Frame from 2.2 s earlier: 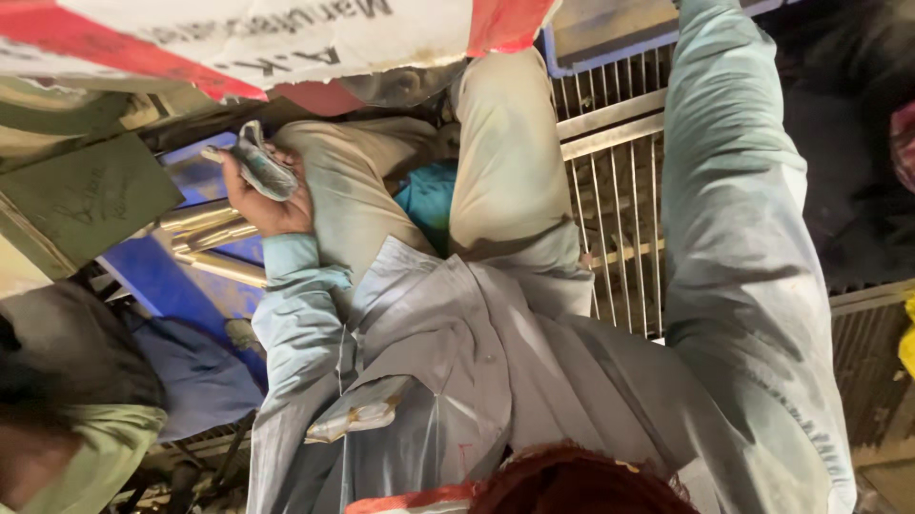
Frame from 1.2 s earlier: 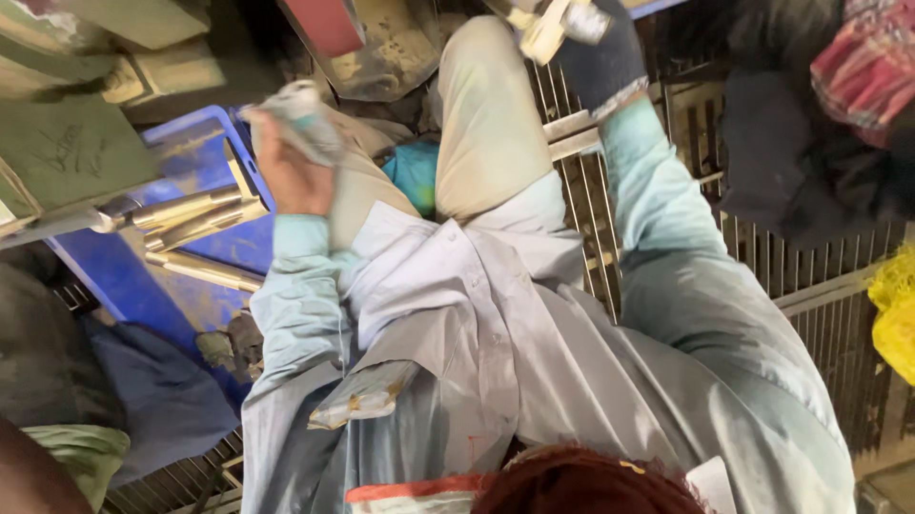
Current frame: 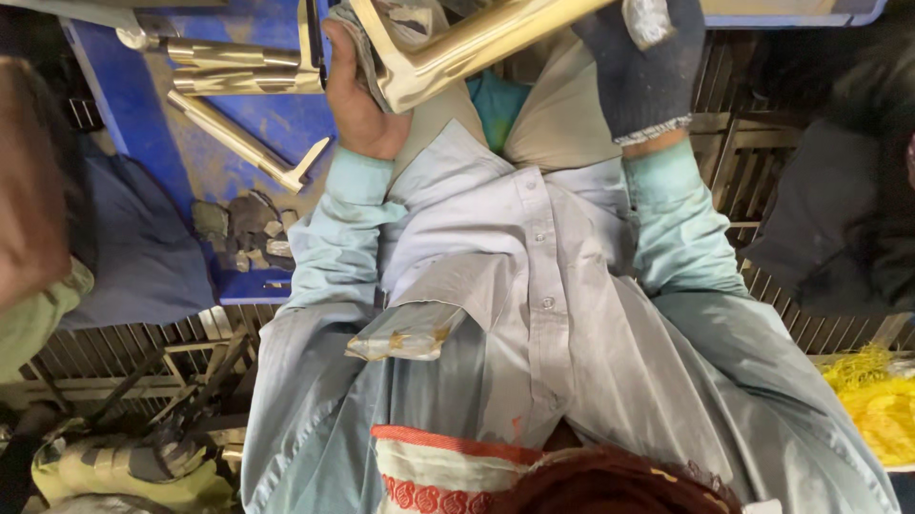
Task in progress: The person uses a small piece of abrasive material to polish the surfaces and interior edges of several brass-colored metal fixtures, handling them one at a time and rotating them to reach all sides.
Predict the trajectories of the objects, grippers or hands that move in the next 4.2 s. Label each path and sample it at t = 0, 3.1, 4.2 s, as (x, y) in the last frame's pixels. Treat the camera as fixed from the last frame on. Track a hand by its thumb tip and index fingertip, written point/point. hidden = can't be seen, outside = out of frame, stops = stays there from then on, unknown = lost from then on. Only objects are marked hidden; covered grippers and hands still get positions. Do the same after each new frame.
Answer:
folded grey abrasive paper: (375, 43) (445, 5) (413, 27)
brass handle fixture: (479, 40) outside (450, 7)
left hand: (327, 31)/(375, 3) outside outside

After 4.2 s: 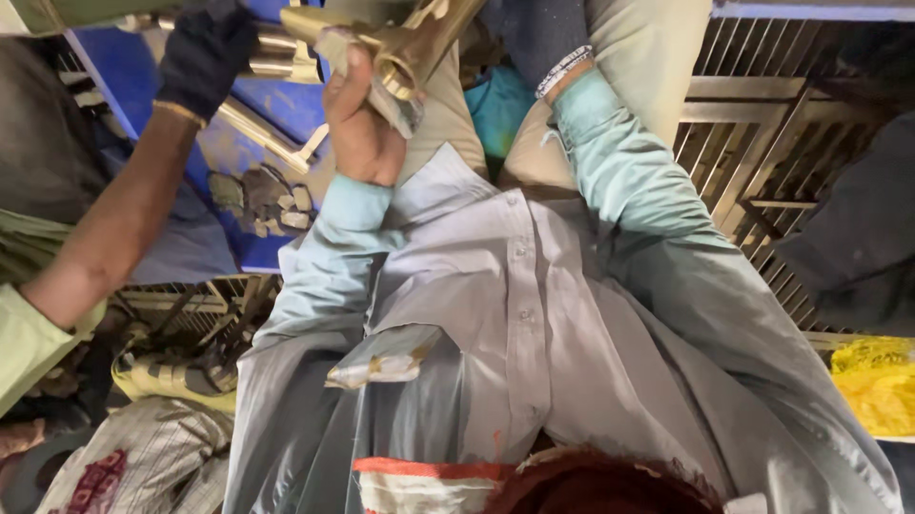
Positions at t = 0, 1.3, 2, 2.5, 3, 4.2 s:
folded grey abrasive paper: (375, 86) (411, 75) (446, 52) (406, 50) (350, 71) (408, 43)
brass handle fixture: (426, 39) (443, 27) (460, 13) (454, 15) (443, 45) (458, 17)
left hand: (361, 48)/(383, 29) (388, 39)/(407, 23) (413, 16)/(433, 8) (397, 12)/(408, 3) (359, 59)/(374, 49) outside

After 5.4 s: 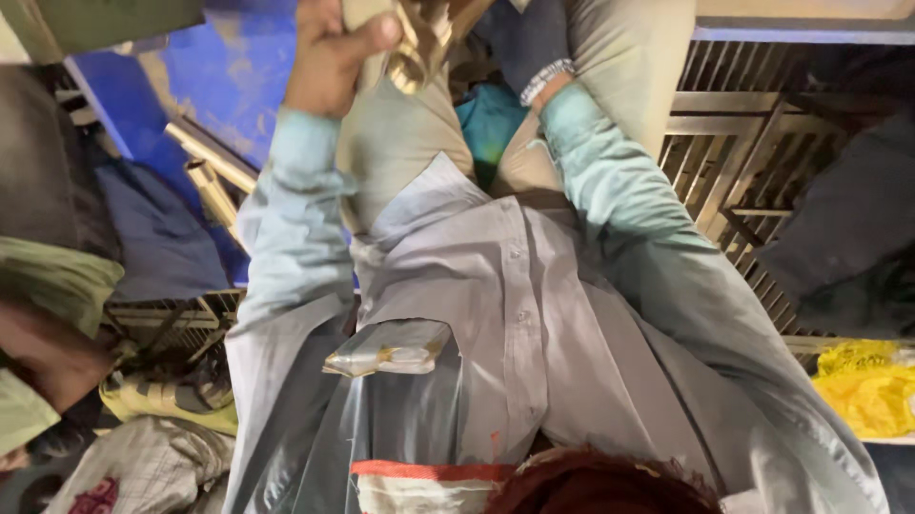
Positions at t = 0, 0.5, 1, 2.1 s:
folded grey abrasive paper: (366, 29) (323, 30) (405, 20) (325, 31)
brass handle fixture: (436, 34) (421, 33) (460, 6) (420, 41)
left hand: (394, 25)/(389, 3) (355, 50)/(350, 26) outside (350, 56)/(350, 36)
right hand: (480, 18)/(486, 8) (479, 22)/(486, 7) (490, 2)/(499, 5) (484, 29)/(488, 21)

